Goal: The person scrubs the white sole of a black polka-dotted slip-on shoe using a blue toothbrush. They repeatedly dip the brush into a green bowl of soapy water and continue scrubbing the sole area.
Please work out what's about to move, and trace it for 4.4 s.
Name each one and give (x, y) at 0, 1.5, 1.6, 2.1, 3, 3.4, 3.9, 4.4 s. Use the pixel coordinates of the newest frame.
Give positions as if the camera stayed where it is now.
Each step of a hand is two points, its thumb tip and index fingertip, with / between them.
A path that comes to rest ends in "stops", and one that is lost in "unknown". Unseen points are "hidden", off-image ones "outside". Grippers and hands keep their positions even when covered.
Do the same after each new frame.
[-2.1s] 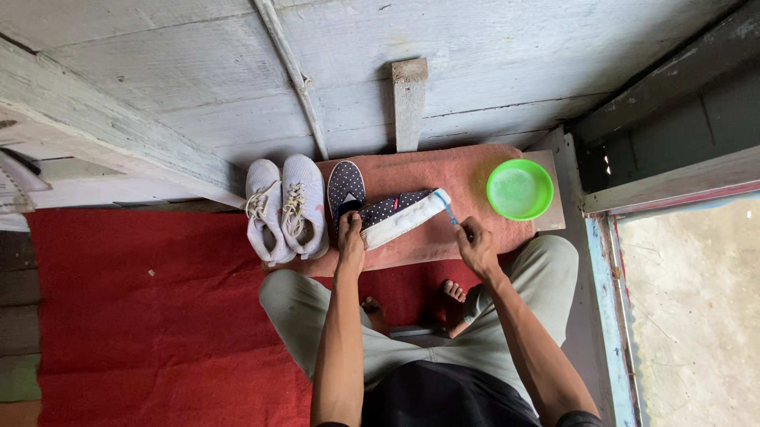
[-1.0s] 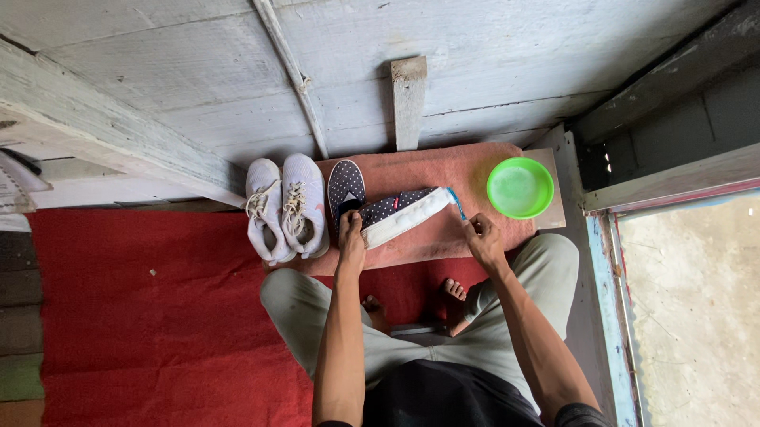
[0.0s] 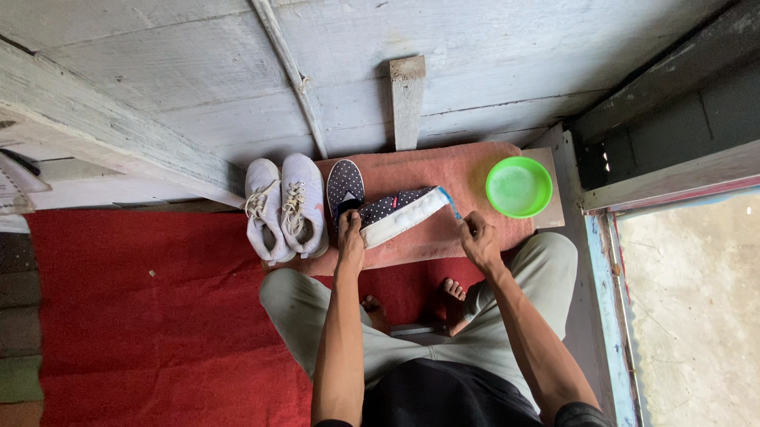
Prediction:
blue toothbrush: (455, 210) (443, 217) (456, 212) (442, 222) (443, 222) (433, 227) (430, 227) (438, 225)
right hand: (461, 223)/(461, 225) (449, 233)/(452, 235) (459, 229)/(461, 229) (447, 235)/(451, 238) (447, 237)/(452, 239) (438, 244)/(442, 245) (437, 243)/(439, 246) (443, 240)/(446, 243)

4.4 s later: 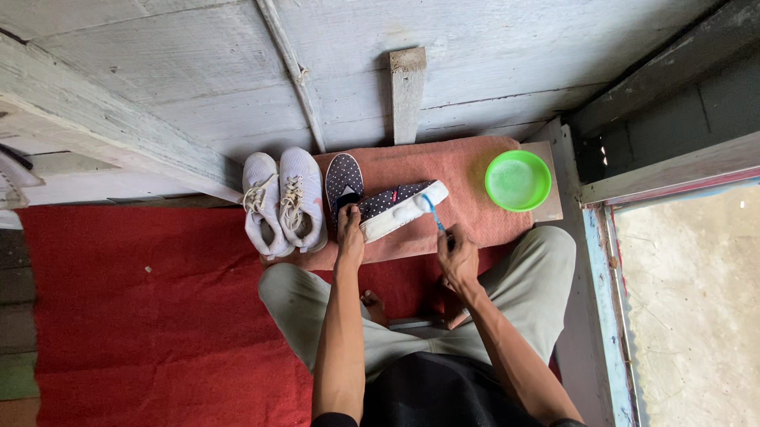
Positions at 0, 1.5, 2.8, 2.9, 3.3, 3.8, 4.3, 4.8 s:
blue toothbrush: (437, 218) (442, 211) (452, 206) (444, 210) (453, 204) (444, 207) (455, 201) (458, 205)
right hand: (442, 233)/(444, 236) (446, 226)/(449, 229) (457, 218)/(458, 221) (450, 223)/(450, 224) (459, 216)/(461, 216) (449, 219)/(451, 222) (458, 215)/(462, 218) (464, 218)/(466, 220)

